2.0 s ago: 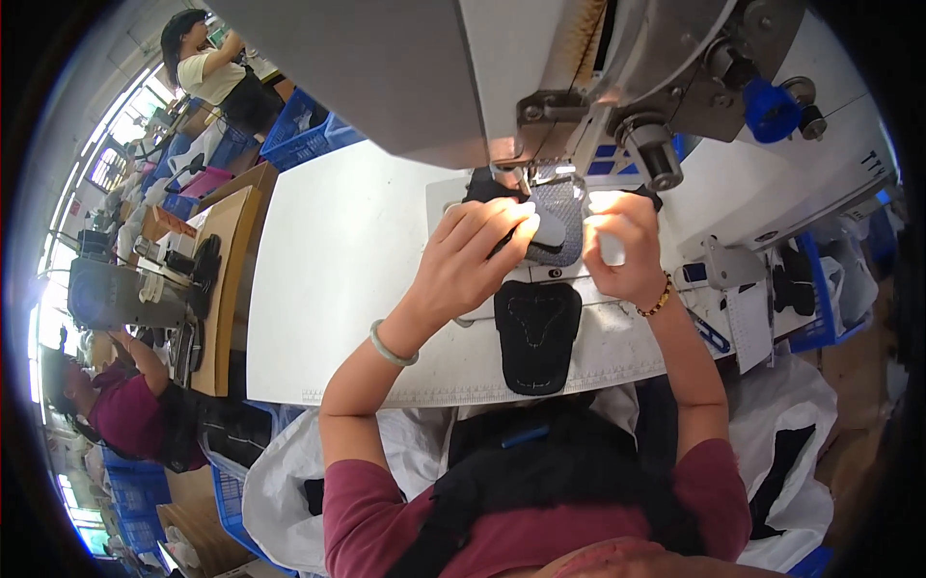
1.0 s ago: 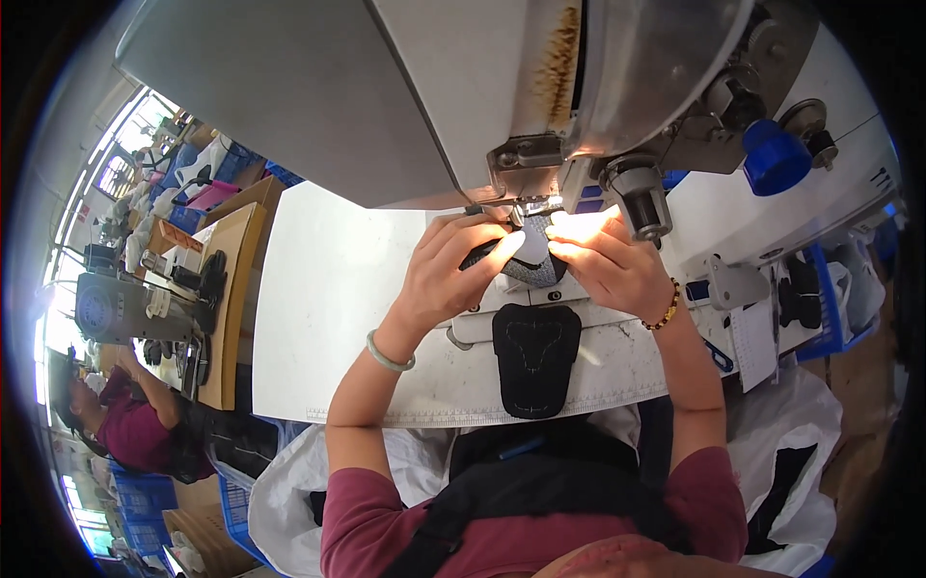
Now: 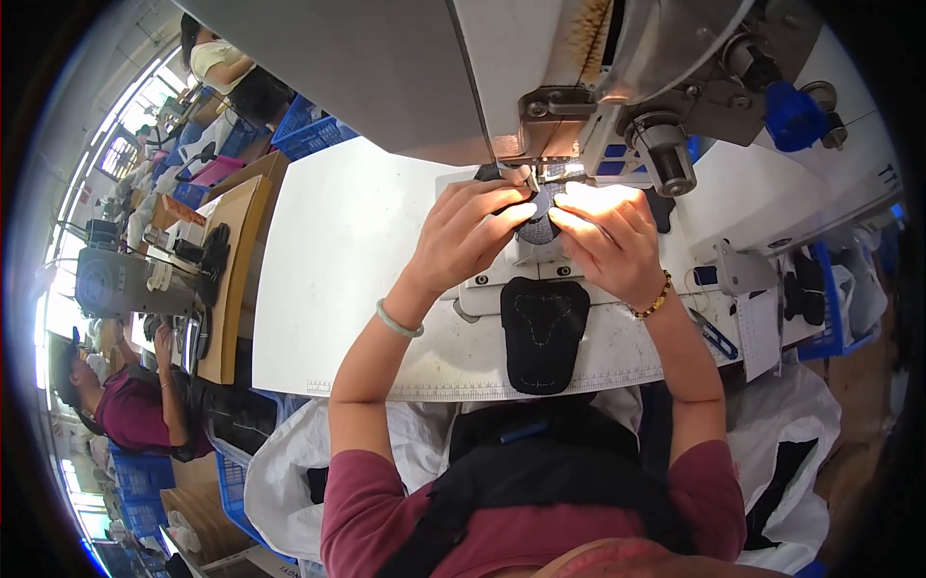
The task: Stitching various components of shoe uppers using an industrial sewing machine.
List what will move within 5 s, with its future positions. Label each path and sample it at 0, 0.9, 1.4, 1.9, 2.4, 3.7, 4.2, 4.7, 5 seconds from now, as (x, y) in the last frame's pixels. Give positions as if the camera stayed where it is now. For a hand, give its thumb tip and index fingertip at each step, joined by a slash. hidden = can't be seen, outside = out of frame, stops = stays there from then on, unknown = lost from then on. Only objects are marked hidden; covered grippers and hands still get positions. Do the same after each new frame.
black mesh shoe tongue with stitched patch: (532, 211) (532, 208) (531, 202) (530, 202) (527, 197) (526, 217) (510, 228) (513, 235) (529, 236)
left hand: (511, 223)/(526, 209) (505, 218)/(520, 201) (501, 212)/(519, 195) (494, 213)/(518, 194) (496, 227)/(523, 198) (506, 243)/(521, 196) (498, 229)/(522, 198) (495, 244)/(525, 207) (500, 250)/(531, 205)
right hand: (567, 231)/(561, 219) (560, 235)/(552, 221) (553, 230)/(550, 210) (557, 227)/(554, 206) (551, 236)/(544, 216) (570, 223)/(569, 206) (566, 217)/(570, 198) (570, 225)/(569, 206) (554, 244)/(548, 222)

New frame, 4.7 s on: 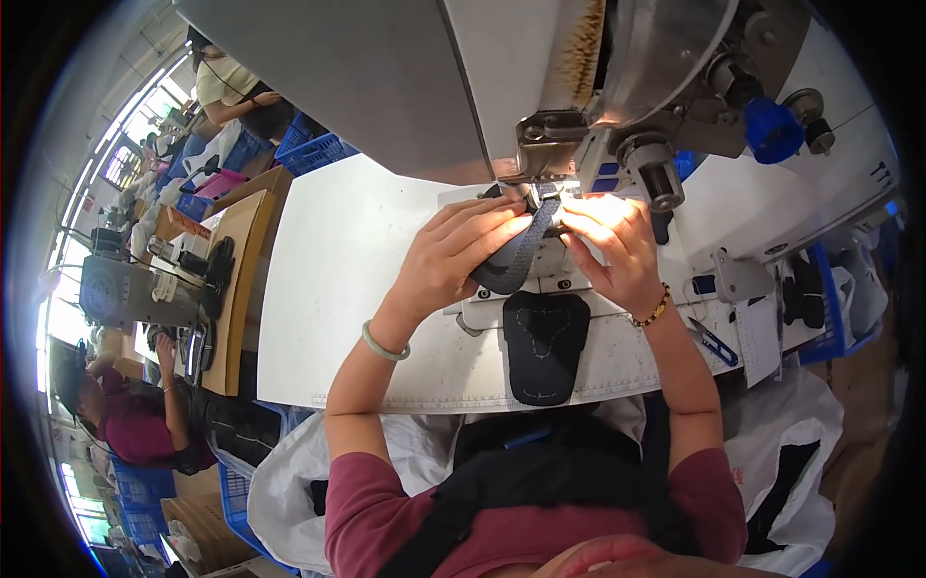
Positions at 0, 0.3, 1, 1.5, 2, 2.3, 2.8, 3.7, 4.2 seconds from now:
black mesh shoe tongue with stitched patch: (515, 249) (531, 249) (542, 250) (538, 243) (532, 244) (534, 240) (531, 237) (535, 225) (536, 220)
left hand: (498, 257)/(526, 221) (503, 263)/(532, 219) (516, 273)/(531, 223) (517, 266)/(537, 236) (511, 257)/(527, 234) (515, 261)/(534, 227) (525, 264)/(537, 243) (507, 240)/(529, 216) (497, 231)/(522, 208)
right hand: (570, 237)/(569, 219) (555, 256)/(549, 235) (572, 259)/(561, 242) (576, 249)/(563, 239) (566, 253)/(557, 238) (569, 250)/(560, 230) (570, 269)/(568, 262) (570, 252)/(559, 236) (562, 245)/(554, 225)

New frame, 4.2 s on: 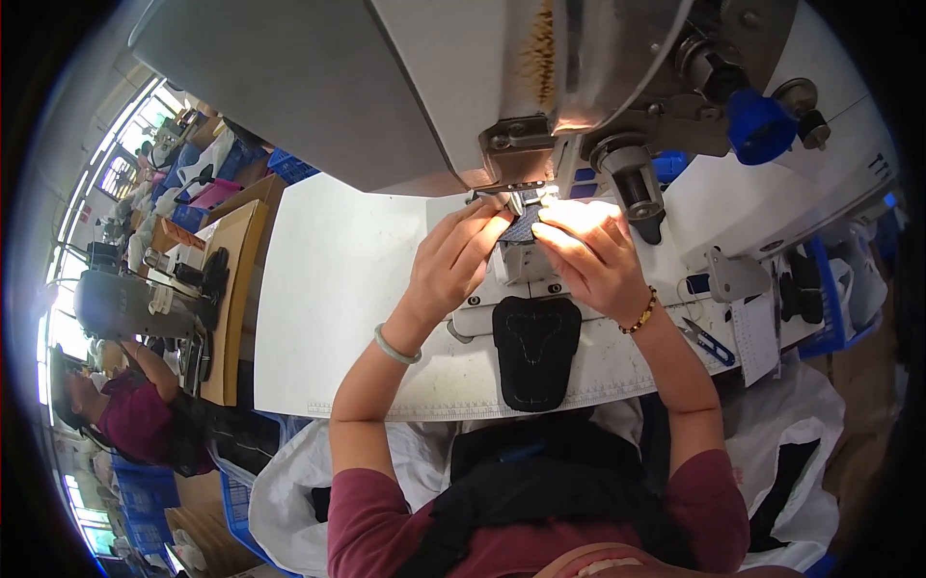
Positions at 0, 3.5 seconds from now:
black mesh shoe tongue with stitched patch: (521, 225) (491, 247)
left hand: (483, 238)/(506, 214) (488, 211)/(495, 202)

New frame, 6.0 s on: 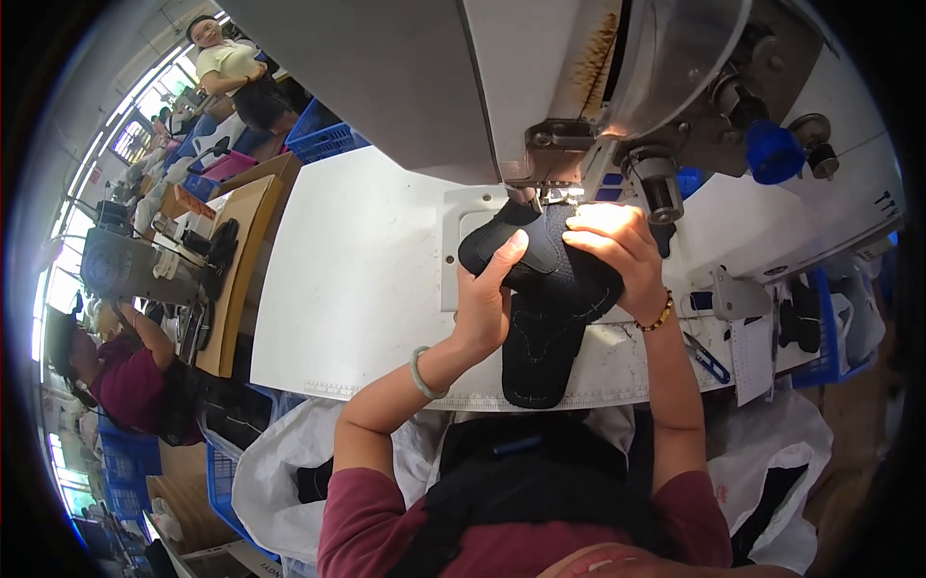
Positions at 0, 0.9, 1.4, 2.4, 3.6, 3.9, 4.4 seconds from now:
black mesh shoe tongue with stitched patch: (547, 263) (550, 259) (548, 252) (533, 247) stops
left hand: (519, 237)/(524, 229) (537, 243)/(539, 231) (531, 234)/(535, 219) (522, 220)/(521, 208) (525, 223)/(518, 204) (523, 220)/(519, 204) (517, 217)/(518, 207)

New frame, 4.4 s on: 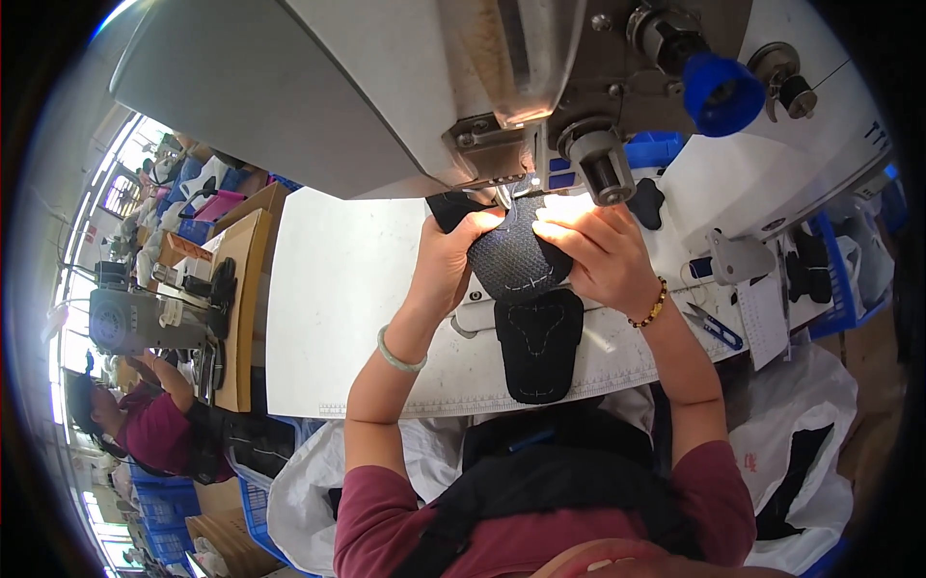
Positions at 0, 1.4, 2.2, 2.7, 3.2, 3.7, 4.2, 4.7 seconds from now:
black mesh shoe tongue with stitched patch: (511, 241) (506, 237) (505, 289) (523, 333) (380, 309) (353, 277) stops
black T-shaped patch: (647, 202) (647, 202) (647, 202) (647, 202) (647, 202) (633, 198) (635, 203) (622, 278)
stack of black T-shaped patches: (647, 205) (647, 205) (647, 205) (647, 205) (647, 205) (634, 201) (635, 205) (623, 282)
left hand: (492, 215)/(492, 205) (488, 208)/(496, 202) (479, 281)/(479, 260) (499, 298)/(505, 275) (366, 283)/(347, 269) (386, 286)/(372, 270) (546, 337)/(488, 296) (536, 328)/(484, 298)
right hand: (565, 251)/(545, 230) (564, 246)/(547, 225) (566, 282)/(567, 246) (545, 293)/(538, 275) (599, 255)/(599, 243) (640, 201)/(645, 197) (639, 215)/(648, 198) (656, 270)/(647, 268)

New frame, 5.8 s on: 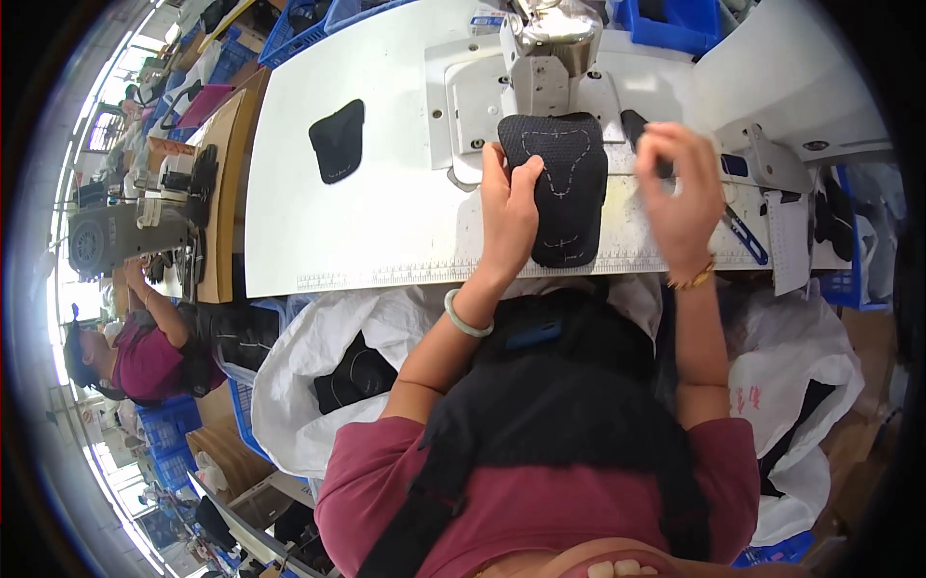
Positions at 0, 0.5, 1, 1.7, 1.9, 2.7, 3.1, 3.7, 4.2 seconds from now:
black mesh shoe tongue with chalk marks: (558, 181) (548, 96) (546, 86) (553, 88) (565, 87) (559, 77) (534, 88) (530, 102) (493, 51)
black T-shaped patch: (641, 137) (560, 126) (551, 98) (551, 100) (554, 98) (561, 94) (541, 75) (524, 72) (478, 77)
left hand: (537, 159)/(531, 153) (537, 119)/(552, 116) (543, 112)/(553, 112) (540, 107)/(552, 107) (543, 103)/(549, 101) (557, 108)/(558, 99) (543, 76)/(539, 84) (520, 72)/(526, 79) (474, 83)/(478, 74)
right hand: (638, 148)/(646, 142) (581, 139)/(598, 136) (572, 108)/(587, 123) (577, 98)/(591, 83) (577, 103)/(589, 90) unknown

